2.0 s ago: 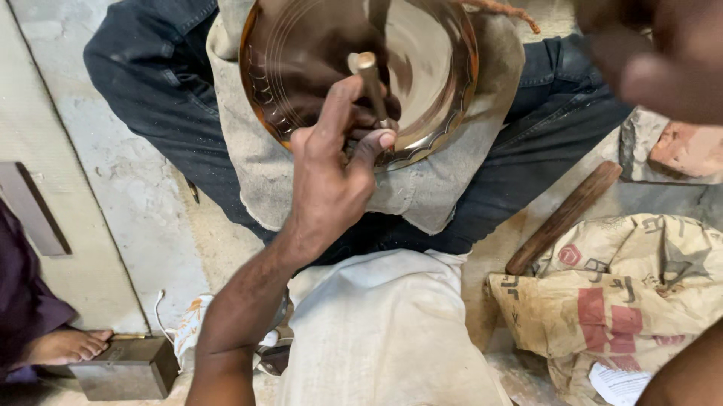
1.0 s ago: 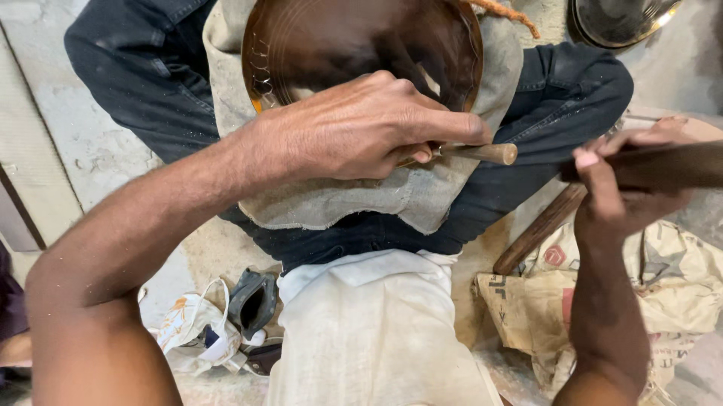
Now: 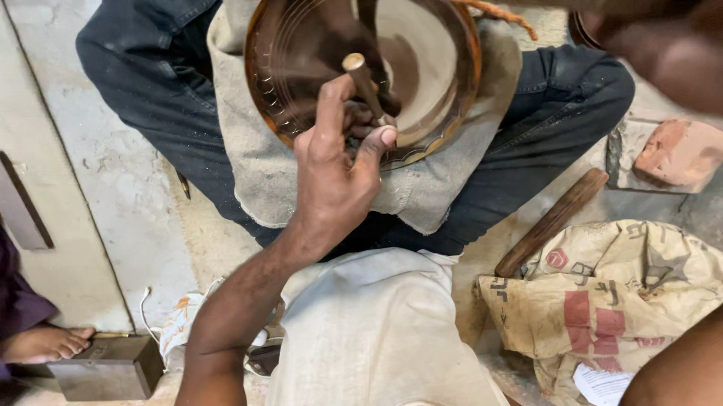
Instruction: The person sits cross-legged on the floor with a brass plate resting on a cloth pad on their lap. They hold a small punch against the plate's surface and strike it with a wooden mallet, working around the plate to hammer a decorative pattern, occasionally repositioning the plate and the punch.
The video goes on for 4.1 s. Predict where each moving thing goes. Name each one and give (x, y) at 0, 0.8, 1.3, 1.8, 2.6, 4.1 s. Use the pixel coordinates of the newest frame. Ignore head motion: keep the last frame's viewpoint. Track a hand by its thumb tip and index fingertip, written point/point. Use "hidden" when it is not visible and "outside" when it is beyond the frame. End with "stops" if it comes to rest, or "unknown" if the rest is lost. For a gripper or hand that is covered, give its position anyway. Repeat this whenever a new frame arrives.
small metal punch: (367, 90) (302, 57) (245, 39) (409, 130) (354, 95) (414, 124)
wooden mallet stick: (644, 14) (547, 42) (425, 90) (529, 137) (527, 79) (576, 114)
left hand: (388, 126)/(369, 84) (358, 109)/(332, 67) (298, 109)/(261, 33) (375, 149)/(420, 110) (348, 129)/(363, 82) (355, 139)/(420, 100)
right hand: (596, 65)/(597, 34) (506, 84)/(545, 54) (437, 161)/(469, 132) (487, 192)/(520, 182) (534, 154)/(551, 111) (531, 166)/(544, 129)

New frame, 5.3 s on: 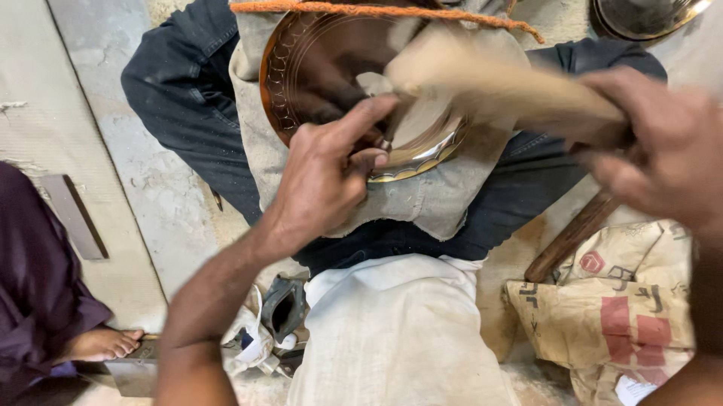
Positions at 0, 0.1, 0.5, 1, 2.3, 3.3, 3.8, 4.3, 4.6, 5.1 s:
small metal punch: (395, 116) (414, 129) (420, 131) (376, 125) (421, 119) (420, 127) (395, 116) (360, 107) (405, 115) (454, 153)
wooden mallet stick: (514, 90) (509, 118) (537, 121) (498, 90) (508, 93) (531, 60) (465, 73) outside (449, 62) (534, 128)
left hand: (379, 147)/(400, 97) (381, 154)/(421, 108) (382, 150)/(430, 107) (368, 148)/(369, 96) (382, 150)/(425, 103) (389, 154)/(430, 99) (375, 146)/(397, 89) (382, 140)/(350, 91) (389, 149)/(405, 93) (415, 169)/(477, 142)
right hand: (574, 149)/(585, 93) (563, 168)/(572, 131) (540, 164)/(567, 140) (590, 91)/(584, 51) (532, 145)/(554, 101) (533, 162)/(570, 86) (548, 151)/(558, 59) (506, 86)/outside (562, 136)/(555, 47) (547, 227)/(589, 177)

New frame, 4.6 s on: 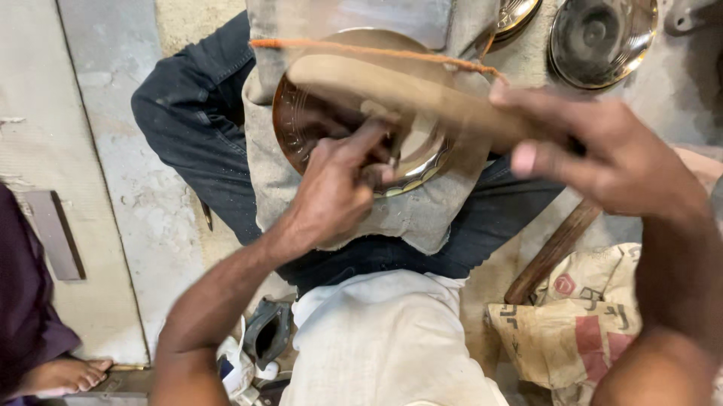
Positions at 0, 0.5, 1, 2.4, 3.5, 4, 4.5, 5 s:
small metal punch: (398, 141) (440, 173) (443, 174) (405, 139) (409, 161) (399, 153) (331, 140) (387, 152)
wooden mallet stick: (435, 99) (506, 157) (583, 146) (449, 87) (514, 120) (478, 145) (493, 30) (475, 129)
left hand: (383, 170)/(398, 123) (407, 188)/(460, 165) (407, 183)/(456, 158) (393, 167)/(403, 119) (384, 179)/(423, 144) (363, 170)/(408, 130) (352, 163)/(321, 120) (364, 171)/(398, 126)
right hand: (528, 161)/(519, 91) (521, 244)/(554, 200) (533, 223)/(573, 174) (533, 137)/(520, 76) (485, 193)/(514, 166) (506, 202)/(514, 165) (504, 111)/(491, 43) (525, 188)/(528, 142)

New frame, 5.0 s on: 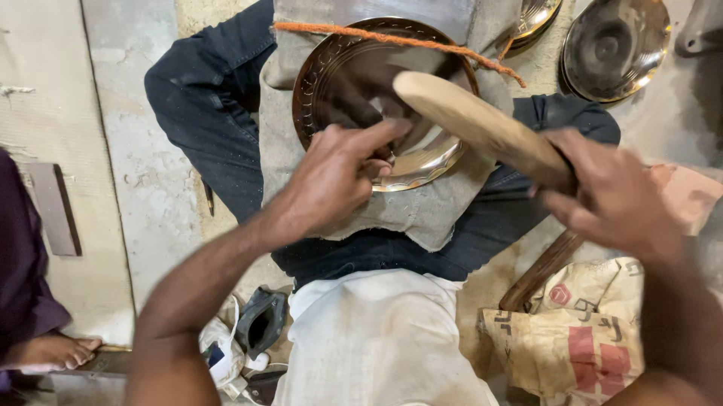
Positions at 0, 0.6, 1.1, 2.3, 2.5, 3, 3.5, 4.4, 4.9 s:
small metal punch: (398, 144) (426, 152) (377, 126) (431, 161) (428, 146) (365, 129) (375, 124) (422, 146) (406, 125)
wooden mallet stick: (486, 130) (535, 153) (478, 87) (491, 165) (530, 133) (457, 93) (438, 13) (477, 135) (477, 83)
left hand: (373, 162)/(411, 118) (394, 165)/(436, 133) (372, 157)/(379, 117) (393, 169)/(440, 142) (398, 163)/(437, 130) (379, 156)/(372, 119) (386, 155)/(374, 113) (397, 168)/(430, 130) (387, 159)/(408, 113)
right hand: (531, 191)/(538, 145) (511, 205)/(539, 178) (543, 145)/(541, 99) (498, 201)/(520, 178) (517, 181)/(551, 155) (534, 143)/(531, 86) (519, 95)/(513, 44) (498, 176)/(518, 147) (461, 145)/(483, 129)

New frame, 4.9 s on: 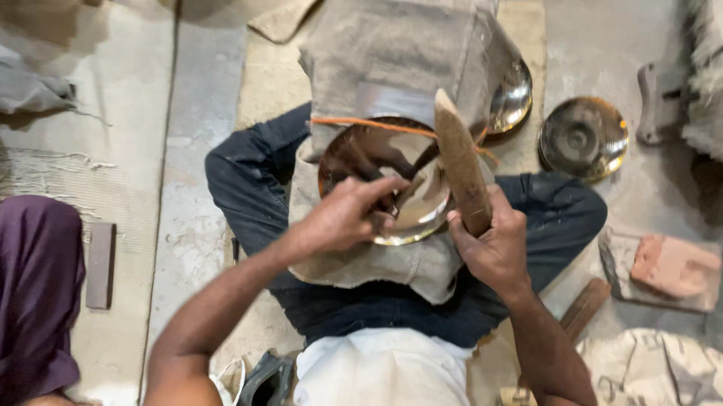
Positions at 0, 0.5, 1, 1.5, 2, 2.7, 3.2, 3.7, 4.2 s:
small metal punch: (407, 194) (414, 211) (412, 208) (372, 188) (391, 187) (416, 227) (396, 195) (402, 197) (412, 211)
wooden mallet stick: (461, 164) (492, 217) (523, 218) (483, 136) (483, 150) (477, 236) (485, 260) (482, 265) (521, 246)
left hand: (392, 221)/(408, 185) (388, 225)/(423, 197) (385, 222)/(419, 192) (377, 212)/(371, 175) (382, 217)/(391, 176) (388, 231)/(424, 206) (384, 226)/(399, 184) (389, 230)/(405, 187) (387, 225)/(419, 199)
right hand: (452, 211)/(469, 198) (480, 266)/(503, 236) (503, 257)/(509, 227) (499, 203)/(507, 169) (514, 224)/(513, 188) (485, 269)/(499, 246) (459, 264)/(465, 248) (456, 262)/(463, 247) (497, 280)/(516, 270)

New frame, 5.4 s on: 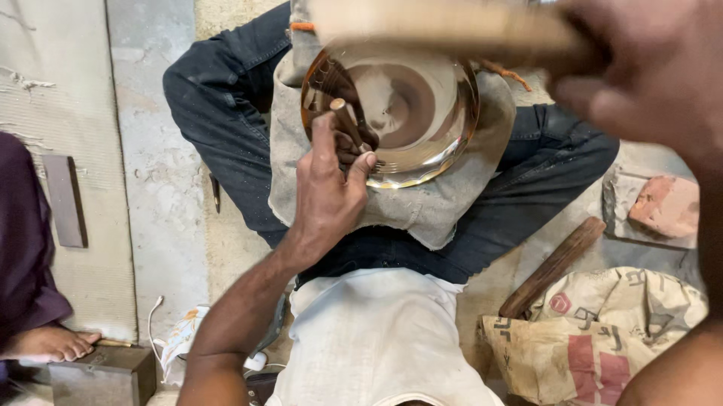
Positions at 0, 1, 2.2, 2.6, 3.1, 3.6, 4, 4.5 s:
small metal punch: (350, 126) (425, 152) (445, 167) (447, 184) (427, 140) (360, 124) (387, 112) (429, 138)
wooden mallet stick: (463, 28) (500, 167) (528, 179) (561, 211) (516, 127) outside (461, 55) (524, 112)
left hand: (370, 152)/(346, 112) (397, 164)/(443, 135) (408, 176)/(450, 158) (409, 182)/(460, 172) (389, 156)/(434, 127) (375, 151)/(350, 103) (386, 146)/(382, 96) (400, 160)/(434, 117)
right hand: (550, 90)/(557, 32) (513, 206)/(536, 175) (514, 210)/(543, 194) (529, 203)/(550, 198) (537, 167)/(553, 147) (533, 87)/(529, 19) (557, 92)/(551, 72) (538, 175)/(549, 136)

